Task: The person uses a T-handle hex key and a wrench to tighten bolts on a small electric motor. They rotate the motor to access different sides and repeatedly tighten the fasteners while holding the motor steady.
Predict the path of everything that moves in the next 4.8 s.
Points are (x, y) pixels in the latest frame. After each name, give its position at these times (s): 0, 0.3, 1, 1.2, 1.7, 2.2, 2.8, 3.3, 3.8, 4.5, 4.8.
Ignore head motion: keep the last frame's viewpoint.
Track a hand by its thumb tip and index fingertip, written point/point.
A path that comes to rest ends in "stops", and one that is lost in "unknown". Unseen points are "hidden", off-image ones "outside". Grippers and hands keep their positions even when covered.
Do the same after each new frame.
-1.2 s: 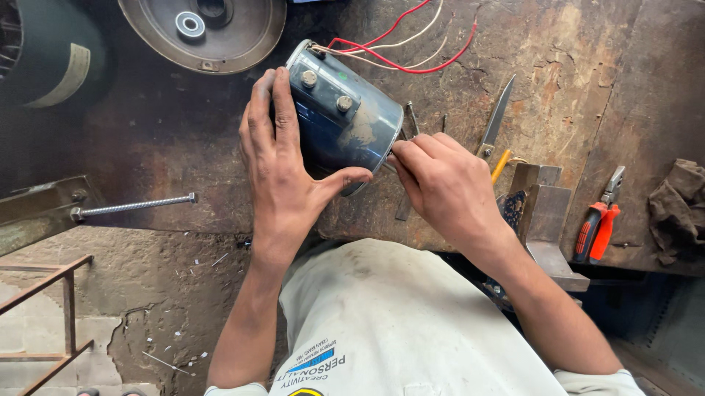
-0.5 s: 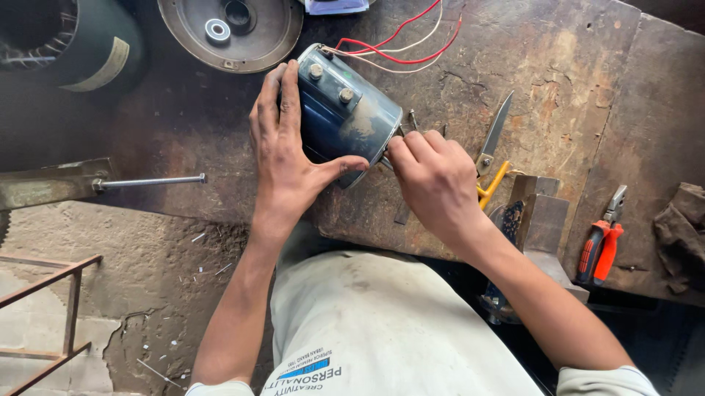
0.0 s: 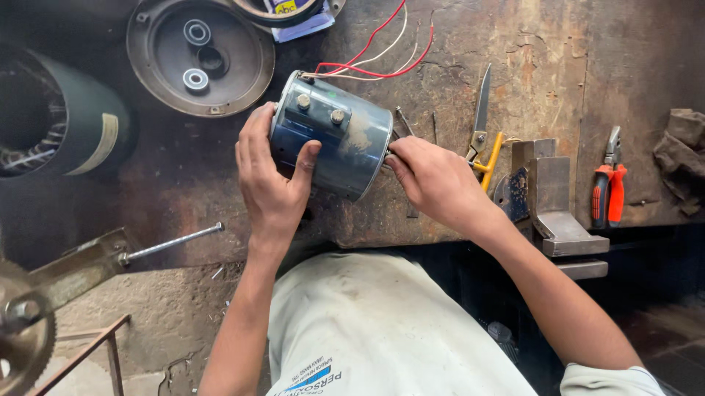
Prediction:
small blue-grey electric motor: (333, 136) (332, 134) (335, 133) (337, 130) (334, 133) (307, 130) (286, 108) (299, 110) (325, 112) stops
small silver spanner: hidden hidden hidden hidden (419, 172) (419, 172) (411, 161) (426, 180) (355, 186) (232, 36) (241, 30)
left hand: (325, 141)/(269, 100) (313, 124)/(268, 96) (319, 127)/(269, 94) (318, 126)/(268, 96) (302, 128)/(269, 99) (248, 97)/(247, 94) (232, 66)/(226, 70) (240, 68)/(231, 64) (356, 239)/(374, 196) (248, 68)/(249, 68) (254, 63)/(256, 64)
right hand: (389, 161)/(393, 150) (391, 157)/(394, 145) (394, 159)/(396, 148) (399, 154)/(395, 140) (440, 152)/(440, 132) (430, 171)/(433, 161) (408, 198)/(416, 188) (425, 204)/(435, 196) (425, 227)/(424, 213) (397, 147)/(397, 134) (387, 162)/(389, 145)

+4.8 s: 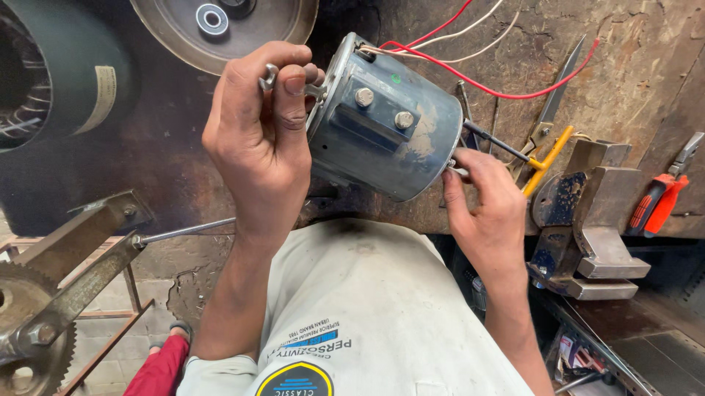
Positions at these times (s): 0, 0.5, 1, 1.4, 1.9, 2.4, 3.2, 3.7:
small blue-grey electric motor: (383, 119) (383, 116) (377, 115) (375, 115) (374, 113) (375, 110) (351, 154) (364, 163)
yellow T-handle socket wrench: (521, 156) (521, 156) (521, 156) (521, 156) (521, 156) (519, 144) (522, 228) (505, 225)
small silver spanner: (293, 84) (292, 95) (278, 98) (276, 105) (284, 101) (288, 95) (255, 150) hidden
left hand: (300, 73)/(301, 64) (304, 92)/(309, 73) (296, 90)/(296, 71) (291, 100)/(292, 83) (296, 95)/(297, 78) (295, 87)/(295, 77) (263, 109)/(271, 99) (271, 129)/(248, 98)
right hand: (448, 173)/(454, 152) (441, 173)/(448, 160) (441, 168)/(451, 150) (443, 165)/(448, 149) (437, 162)/(446, 149) (509, 150)/(521, 141) (536, 249)/(523, 221) (504, 228)/(480, 210)

